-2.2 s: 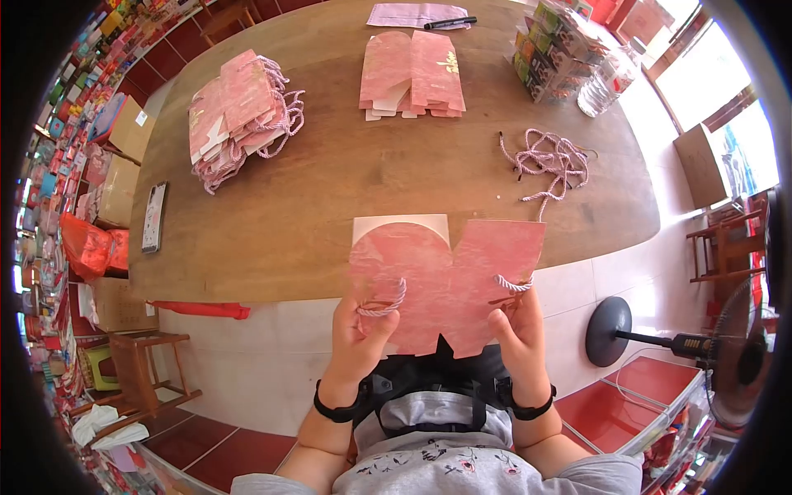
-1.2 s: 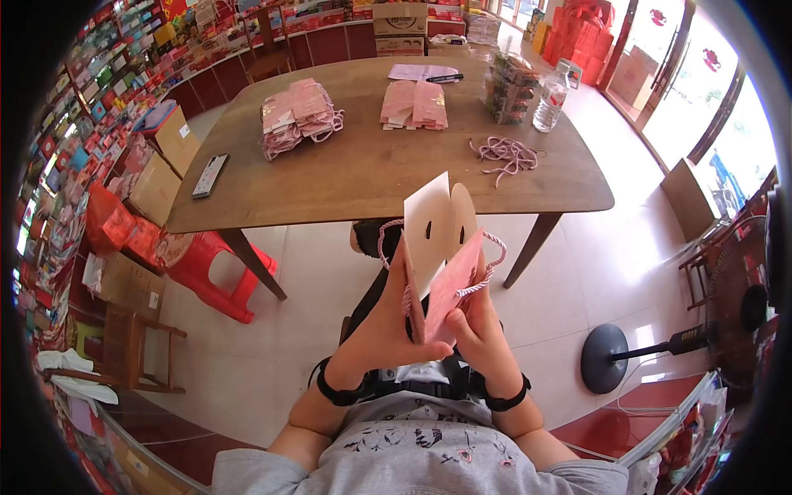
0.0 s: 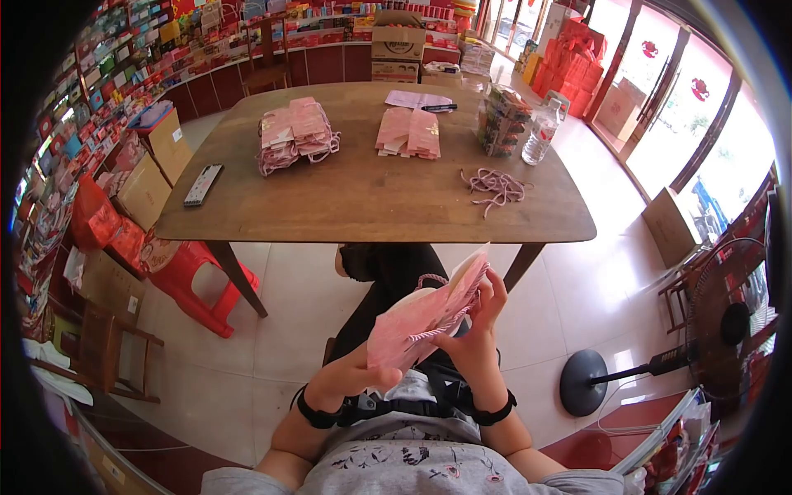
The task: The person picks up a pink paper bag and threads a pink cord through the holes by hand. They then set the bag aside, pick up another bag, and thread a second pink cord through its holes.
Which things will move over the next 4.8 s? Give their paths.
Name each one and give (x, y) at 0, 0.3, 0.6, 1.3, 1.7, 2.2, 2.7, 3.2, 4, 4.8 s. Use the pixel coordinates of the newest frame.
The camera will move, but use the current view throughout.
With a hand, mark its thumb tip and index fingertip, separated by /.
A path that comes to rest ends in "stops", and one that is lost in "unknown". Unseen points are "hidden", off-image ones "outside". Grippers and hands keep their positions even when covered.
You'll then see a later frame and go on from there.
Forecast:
pink paper bag: (423, 316) (410, 308) (399, 305) (377, 305) (373, 300) (366, 302) (361, 297) (352, 287) (342, 251) (375, 268)
pink twisted cord: (431, 278) (383, 261) (326, 239) (316, 258) (318, 244) (311, 244) (303, 235) (302, 230) (273, 252) (326, 265)
pink twisted cord: (448, 324) (454, 323) (469, 272) hidden hidden hidden hidden hidden (391, 282) (417, 307)
left hand: (396, 374)/(415, 321) (393, 363)/(396, 301) (391, 346)/(337, 265) (377, 329)/(340, 289) (377, 331)/(330, 278) (378, 335)/(318, 276) (368, 326)/(306, 264) (360, 318)/(302, 260) (363, 294)/(283, 245) (385, 310)/(339, 248)
right hand: (419, 334)/(486, 267) (422, 348)/(479, 269) (446, 370)/(492, 276) (431, 346)/(429, 344) (417, 321)/(419, 319) (412, 328)/(409, 320) (415, 309)/(412, 307) (412, 301)/(409, 297) (375, 293)/(392, 273) (396, 308)/(410, 310)

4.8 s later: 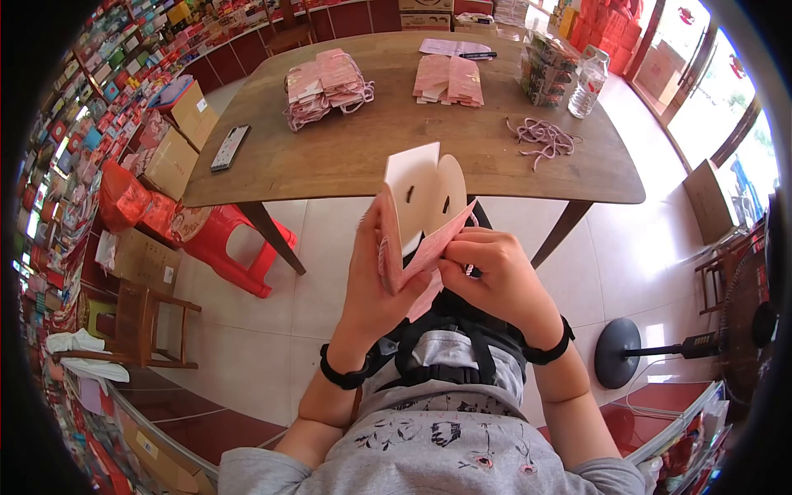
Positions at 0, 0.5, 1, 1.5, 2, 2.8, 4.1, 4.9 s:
pink paper bag: (421, 223) (421, 234) (413, 226) (419, 242) (407, 231) (415, 241) (442, 215) (462, 233)
pink twisted cord: (364, 220) (334, 213) (347, 220) (351, 235) (335, 263) (317, 241) (408, 207) (444, 207)
pink twisted cord: (469, 269) (476, 219) (470, 216) (475, 226) (467, 203) (459, 208) hidden hidden
left hand: (431, 271)/(378, 201) (428, 253)/(412, 233) (429, 262)/(427, 259) (437, 263)/(427, 260) (432, 260)/(431, 262) (413, 255)/(409, 250) (443, 277)/(440, 272) (447, 278)/(434, 280)
right hand: (445, 269)/(460, 272) (441, 268)/(459, 276) (446, 259)/(459, 259) (448, 269)/(462, 276) (445, 262)/(454, 271) (478, 246)/(480, 236) (472, 261)/(463, 250) (459, 265)/(456, 246)

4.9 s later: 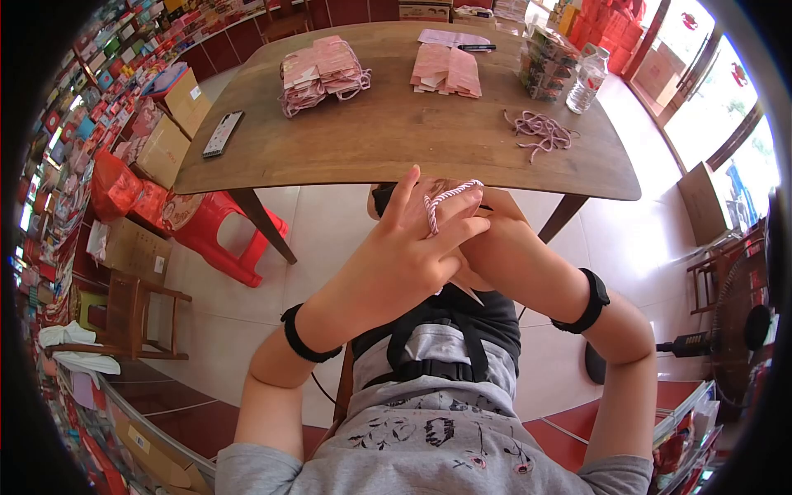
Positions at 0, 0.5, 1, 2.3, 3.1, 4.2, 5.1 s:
pink paper bag: (460, 223) (461, 236) (466, 221) (426, 190) (441, 185) (433, 173) (428, 173)
pink twisted cord: (443, 196) (438, 181) (445, 167) (460, 130) (499, 166) (468, 116) hidden
pink twisted cord: hidden (450, 290) (458, 280) hidden (408, 291) hidden (396, 266)
left hand: (445, 268)/(432, 270) (445, 270)/(439, 261) (440, 246)/(437, 236) (355, 188)/(410, 171) (428, 245)/(438, 218) (410, 254)/(420, 222) (392, 222)/(418, 219)
right hand: (456, 255)/(453, 236) (490, 250)/(490, 250) (492, 226)/(487, 229) (468, 233)/(468, 233) (452, 225)/(444, 207) (469, 223)/(457, 200) (437, 206)/(440, 205)

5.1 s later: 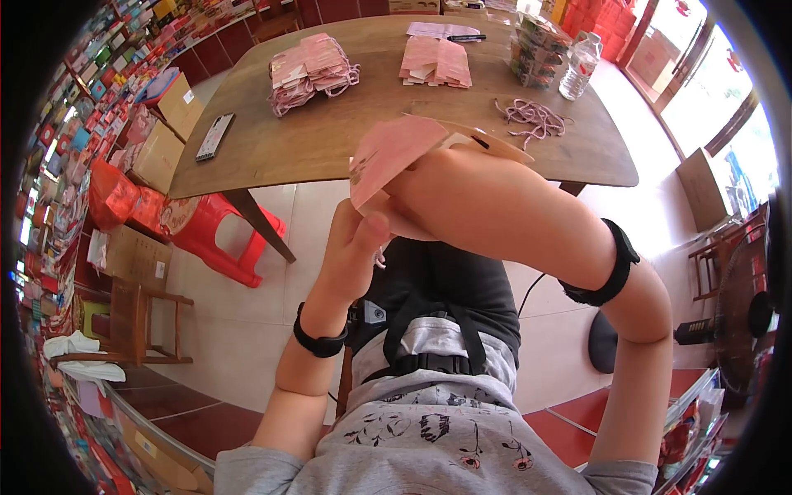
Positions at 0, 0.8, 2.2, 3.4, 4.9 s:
pink paper bag: (408, 163) (396, 153) (399, 153) (403, 140) (596, 72)
pink twisted cord: hidden (475, 113) (471, 88) (465, 109) (597, 138)
pink twisted cord: (380, 260) (350, 235) hidden (365, 250) (524, 107)
left hand: (371, 215)/(403, 211) (384, 231)/(401, 210) (392, 218)/(409, 213) (370, 167)/(379, 205) (515, 103)/(519, 107)
right hand: (418, 196)/(421, 196) (431, 189)/(435, 191) (451, 194)/(443, 192) (406, 195)/(403, 175) (626, 81)/(625, 87)

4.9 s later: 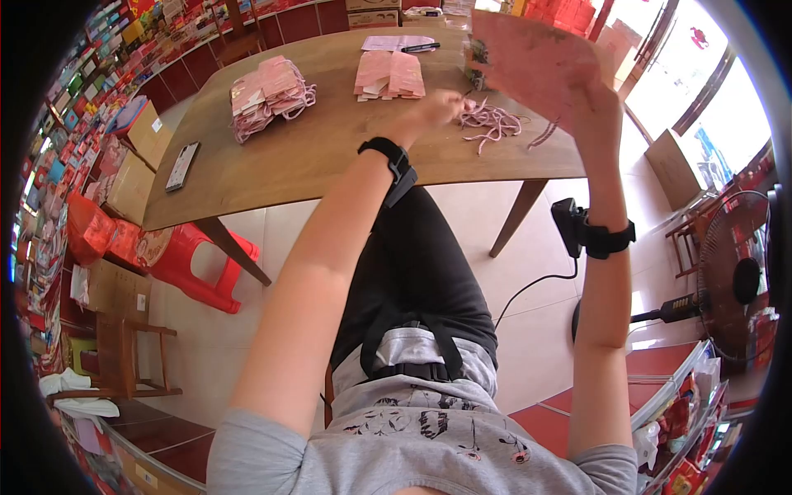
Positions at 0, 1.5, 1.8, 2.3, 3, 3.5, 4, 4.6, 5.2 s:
pink paper bag: (538, 68) (426, 150) (417, 166) (401, 206) (387, 205) (387, 200) (386, 197) (412, 181) (405, 204)
pink twisted cord: (544, 134) (457, 209) hidden hidden hidden hidden hidden (404, 251) (378, 256)
left hand: (465, 108)/(469, 112) (431, 194)/(369, 117) (414, 205)/(330, 129) (388, 217)/(352, 135) (377, 210)/(345, 136) (379, 216)/(340, 128) (383, 222)/(343, 123) (389, 219)/(377, 211) (403, 244)/(397, 217)
right hand: (569, 72)/(570, 79) (426, 175)/(451, 184) (478, 166)/(457, 154) (454, 225)/(453, 221) (424, 220)/(406, 208) (429, 215)/(409, 203) (406, 206)/(392, 210) (409, 204)/(390, 199) (409, 222)/(413, 221)

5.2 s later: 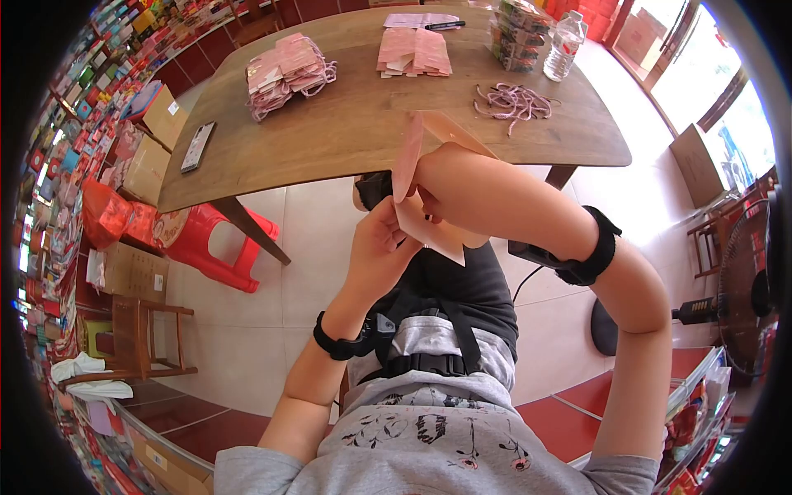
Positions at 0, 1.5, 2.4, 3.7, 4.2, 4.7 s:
pink paper bag: (433, 186) (411, 133) (424, 140) (401, 189) (399, 193) (397, 196)
pink twisted cord: (402, 241) (425, 227) (432, 202) (392, 293) hidden hidden
left hand: (430, 228)/(424, 199) (412, 209)/(410, 176) (407, 189)/(393, 96) (420, 231)/(339, 99) (416, 232)/(343, 98) (414, 230)/(342, 96)
right hand: (438, 205)/(442, 204) (399, 186)/(407, 176) (440, 102)/(428, 125) (443, 189)/(437, 191) (451, 222)/(441, 224) (449, 215)/(447, 211)

